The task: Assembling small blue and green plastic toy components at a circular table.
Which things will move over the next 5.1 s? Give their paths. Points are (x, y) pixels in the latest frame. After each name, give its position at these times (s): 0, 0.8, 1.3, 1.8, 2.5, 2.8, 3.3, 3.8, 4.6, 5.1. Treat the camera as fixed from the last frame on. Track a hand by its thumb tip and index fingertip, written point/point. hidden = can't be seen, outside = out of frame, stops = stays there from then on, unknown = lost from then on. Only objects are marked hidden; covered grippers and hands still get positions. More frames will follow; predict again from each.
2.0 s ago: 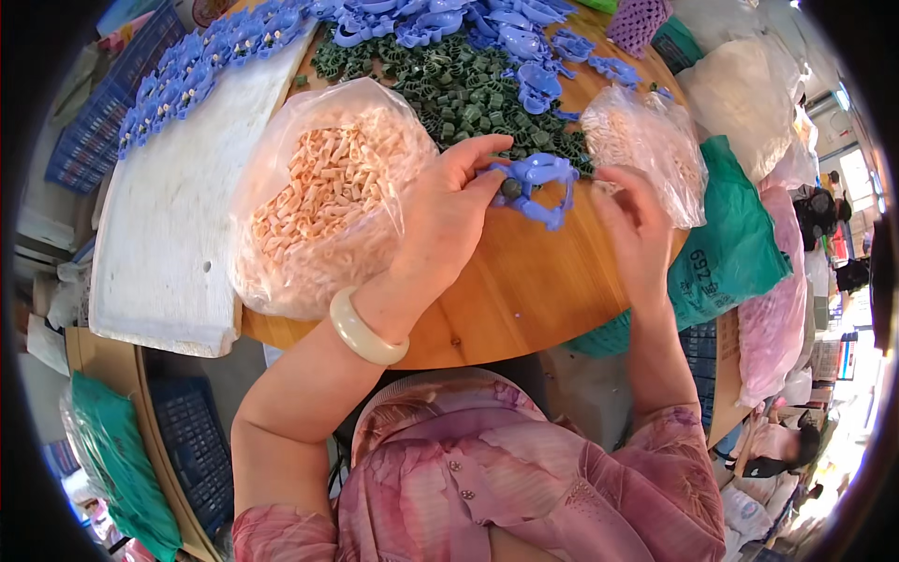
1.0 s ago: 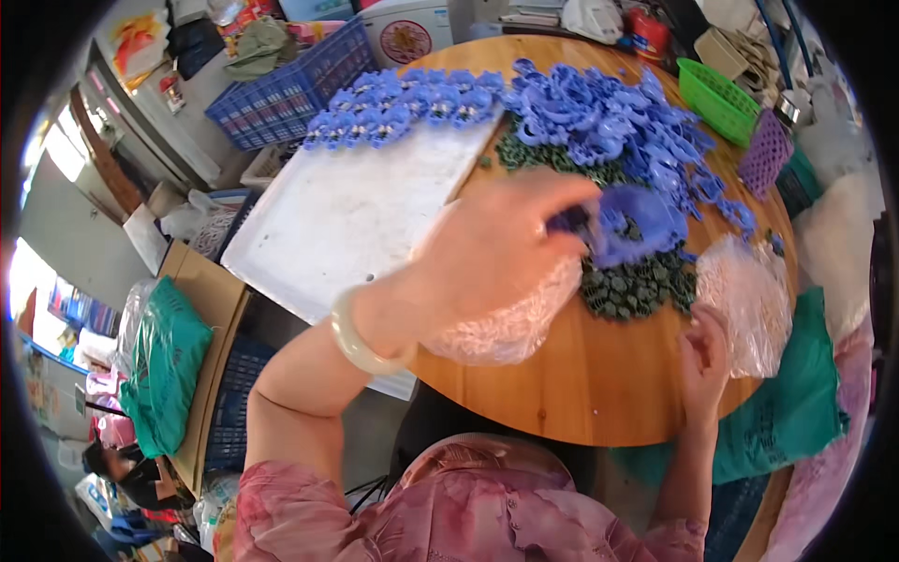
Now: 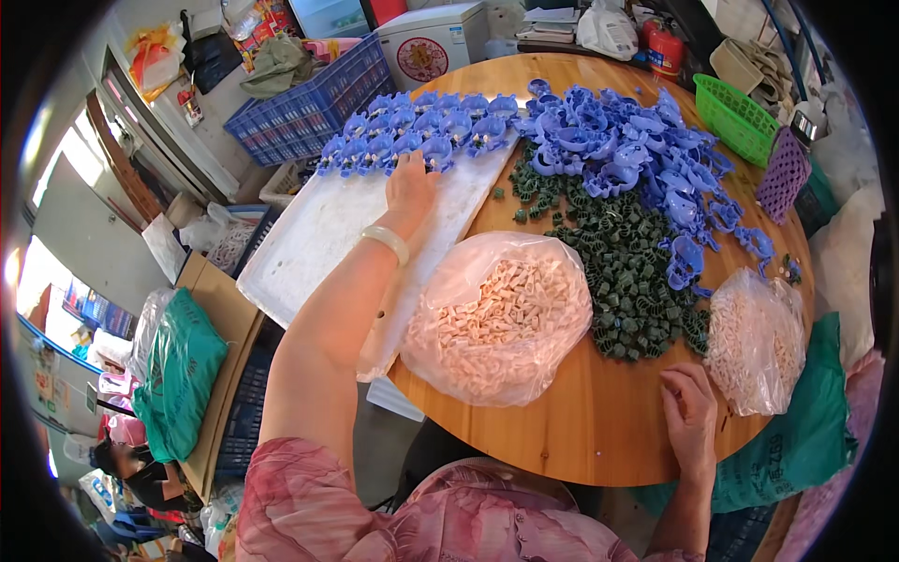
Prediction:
blue ring-shaped toy shell: (684, 263) (703, 256) (709, 327) (677, 380) (654, 322) (651, 325) (654, 329) (662, 338) (664, 343) (666, 345)
small dark green plastic insert: hidden hidden hidden hidden hidden hidden (673, 370) (679, 364) (656, 367) (651, 366)
left hand: (436, 175)/(420, 155) (680, 284)/(674, 267) (669, 325)/(674, 321) (657, 365)/(667, 361) (630, 311)/(649, 309) (632, 315)/(648, 314) (633, 324)/(648, 319) (640, 341)/(655, 330) (644, 364)/(661, 329) (645, 366)/(662, 327)
right hand: (672, 390)/(670, 377) (663, 392)/(665, 383) (704, 358)/(702, 334) (692, 350)/(683, 343) (698, 352)/(700, 340) (671, 378)/(675, 364) (677, 381)/(683, 373) (680, 376)/(687, 373) (656, 387)/(665, 382) (655, 392)/(659, 378)

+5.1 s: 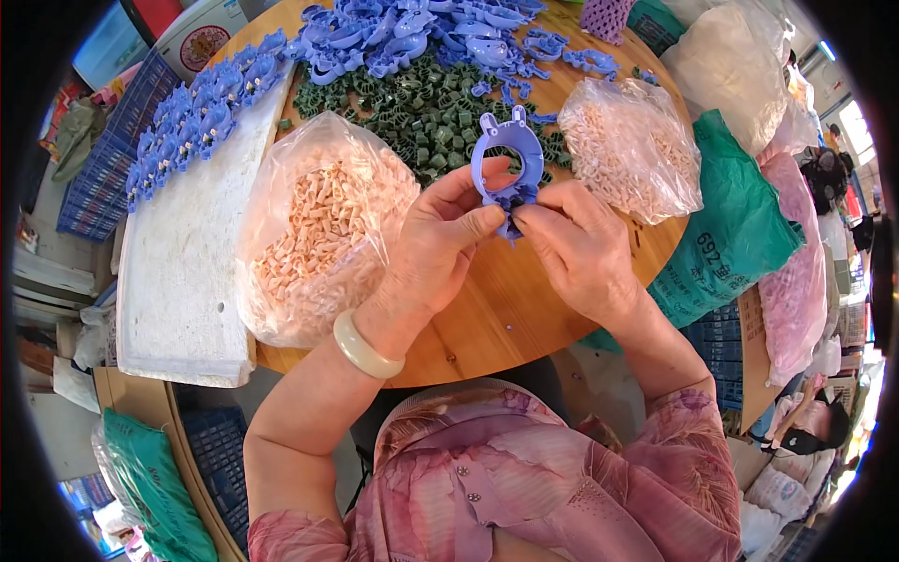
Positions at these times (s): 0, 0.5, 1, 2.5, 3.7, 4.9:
blue ring-shaped toy shell: (508, 171) (506, 170) (505, 149) (491, 165) (496, 192) (499, 198)
small peach plastic pin: hidden hidden hidden (534, 188) (519, 218) (523, 223)
left hand: (502, 210)/(503, 162) (487, 192)/(504, 166) (482, 184)/(502, 166) (498, 207)/(494, 152) (521, 227)/(496, 154) (517, 233)/(499, 157)
right hand: (532, 234)/(527, 216) (529, 223)/(528, 205) (342, 243)/(323, 234) (550, 180)/(545, 169) (534, 226)/(541, 221) (540, 230)/(539, 224)

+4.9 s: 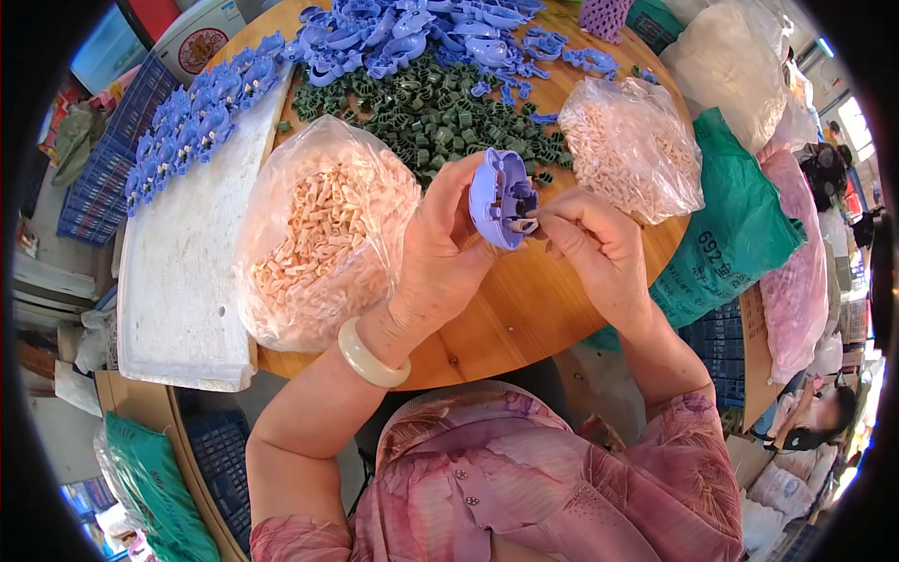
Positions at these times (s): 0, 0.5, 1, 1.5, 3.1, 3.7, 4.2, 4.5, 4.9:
small dark green plastic insert: (517, 205) (519, 208) (520, 211) (514, 206) (520, 208) (523, 212) (527, 220) stops
small peach plastic pin: hidden hidden hidden hidden (580, 195) (561, 201) (530, 200) (526, 199) (531, 205)
right hand: (541, 232)/(539, 226) (539, 231)/(540, 224) (536, 233)/(536, 225) (537, 226)/(539, 215) (601, 180)/(589, 166) (576, 202)/(569, 195) (547, 210)/(550, 198) (543, 213)/(542, 201) (547, 214)/(551, 200)

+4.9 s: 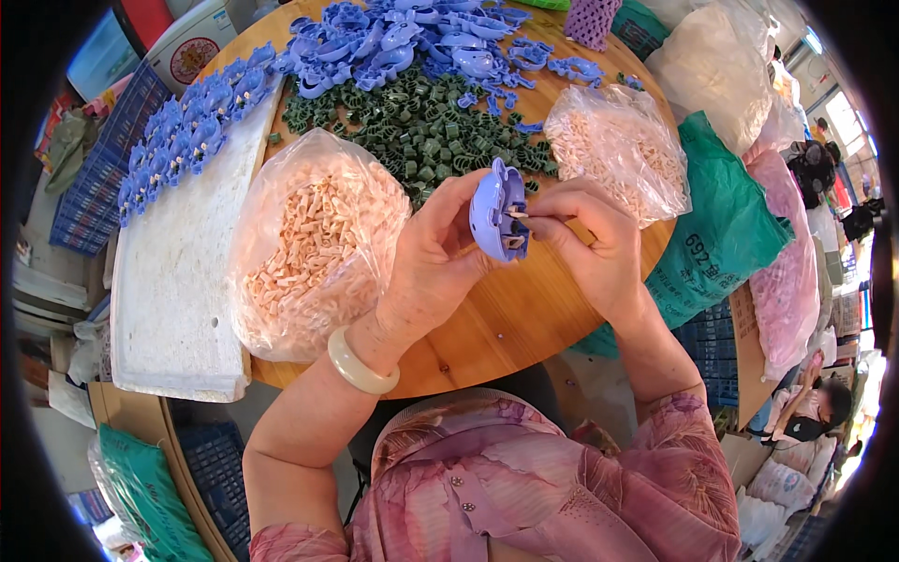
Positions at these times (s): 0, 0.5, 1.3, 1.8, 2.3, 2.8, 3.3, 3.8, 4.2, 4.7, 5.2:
blue ring-shaped toy shell: (497, 211) (498, 213) (498, 205) (497, 193) (517, 215) (536, 194) (538, 204) (510, 214) (508, 211) (498, 205) (501, 206)
small dark green plastic insert: (514, 230) (514, 234) (518, 231) (508, 232) (502, 253) (496, 242) (491, 232) (486, 224) (482, 223) (474, 217) (474, 215)
small peach plastic pin: (513, 242) (513, 245) (508, 241) (491, 223) (496, 235) hidden hidden hidden hidden hidden hidden
small peach plastic pin: (517, 214) (514, 219) (519, 216) (517, 214) (522, 245) hidden hidden hidden hidden hidden hidden
small blue plastic toy arm: (530, 128) (530, 128) (530, 128) (530, 128) (530, 128) (530, 128) (530, 128) (530, 128) (530, 128) (526, 127) (533, 151)
left hand: (508, 254)/(500, 176) (512, 260)/(501, 180) (503, 253)/(496, 180) (481, 220)/(498, 177) (487, 218)/(517, 192) (508, 266)/(528, 205) (504, 255)/(535, 211) (475, 217)/(491, 190) (468, 214)/(484, 191) (461, 210)/(474, 188) (459, 206)/(476, 186)
right hand: (533, 222)/(537, 208) (528, 224)/(533, 219) (538, 217)/(536, 213) (536, 219)/(532, 205) (555, 183)/(545, 163) (568, 170)/(542, 162) (562, 180)/(549, 200) (534, 206)/(540, 220) (539, 192)/(542, 215) (541, 129)/(536, 122) (537, 152)/(529, 135)

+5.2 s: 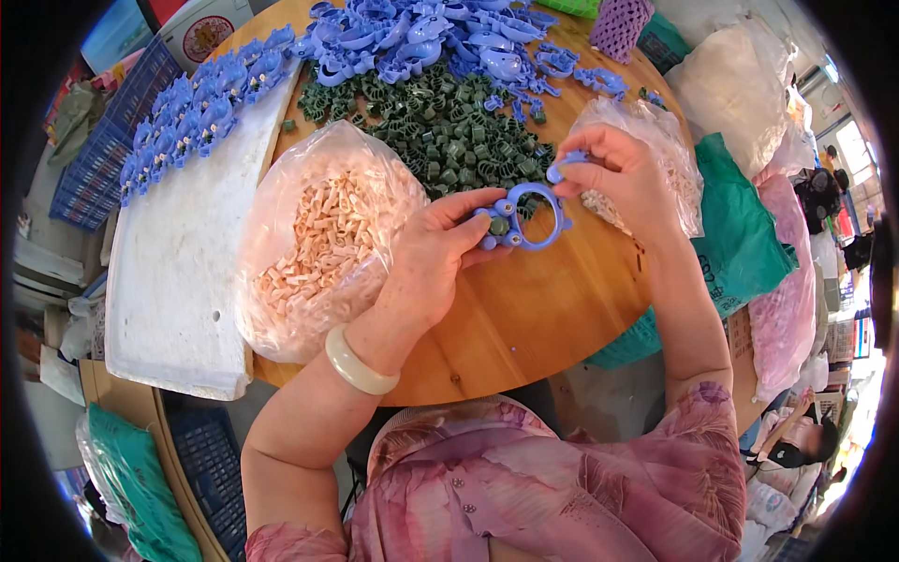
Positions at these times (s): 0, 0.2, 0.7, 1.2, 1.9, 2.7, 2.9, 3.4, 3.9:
blue ring-shaped toy shell: (527, 218) (531, 221) (531, 236) (531, 239) (530, 241) (529, 240) (529, 232) (524, 228) (519, 216)
small blue plastic toy arm: (566, 166) (561, 191) (526, 212) (531, 207) (529, 211) (528, 211) (526, 206) (518, 203) (511, 192)
small blue plastic toy arm: (517, 111) (517, 111) (517, 111) (517, 111) (517, 111) (517, 111) (517, 111) (518, 108) (576, 199)
left hand: (485, 215)/(503, 194) (486, 216)/(505, 197) (492, 219)/(511, 207) (493, 221)/(512, 211) (494, 222)/(512, 214) (493, 223)/(509, 213) (490, 219)/(506, 209) (489, 216)/(505, 205) (482, 209)/(500, 198)
right hand: (568, 166)/(561, 148) (561, 192)/(560, 174) (531, 218)/(525, 202) (543, 215)/(534, 196) (544, 219)/(534, 199) (540, 217)/(531, 196) (539, 128)/(531, 119) (517, 103)/(511, 89) (574, 208)/(566, 192)

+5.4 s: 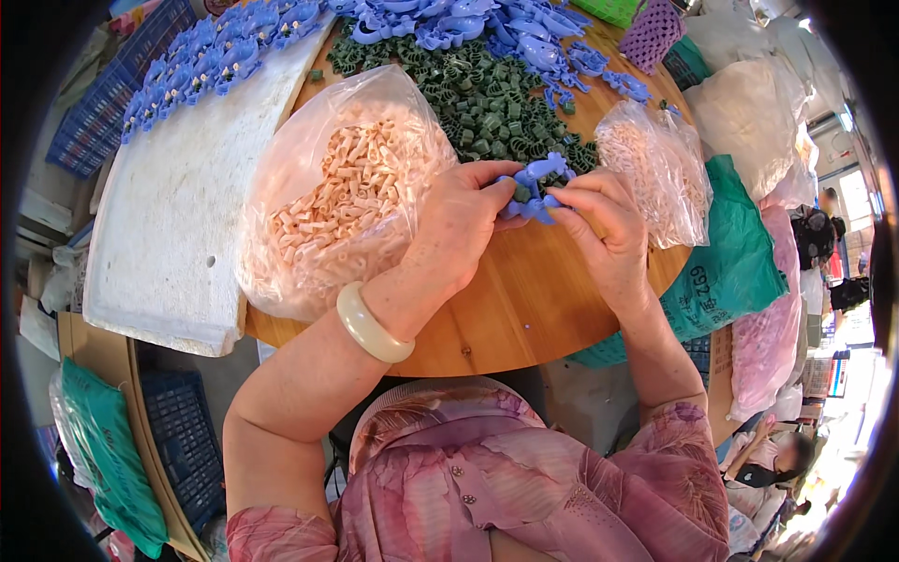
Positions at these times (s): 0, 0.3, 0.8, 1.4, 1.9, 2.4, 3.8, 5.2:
blue ring-shaped toy shell: (538, 190) (538, 192) (540, 193) (572, 186) (566, 131) (285, 26) (278, 52) (276, 50)
small blue plastic toy arm: (544, 167) (545, 171) (548, 171) (577, 176) hidden hidden hidden hidden
small blue plastic toy arm: (538, 208) (535, 212) (550, 214) (583, 207) hidden hidden hidden hidden
blue ring-shaped toy shell: hidden hidden hidden hidden (379, 24) (379, 24) (379, 24) (428, 67)
left hand: (511, 178)/(526, 171) (513, 184)/(527, 172) (513, 184)/(526, 171) (536, 179)/(543, 162) (504, 147)/(494, 97) (272, 57)/(252, 40) (273, 83)/(259, 58) (418, 56)/(424, 41)
right hand: (555, 215)/(558, 196) (554, 223)/(554, 204) (559, 224)/(560, 202) (587, 203)/(595, 168) (603, 215)/(619, 167) (594, 219)/(590, 196) (586, 232)/(580, 213) (575, 225)/(570, 212)

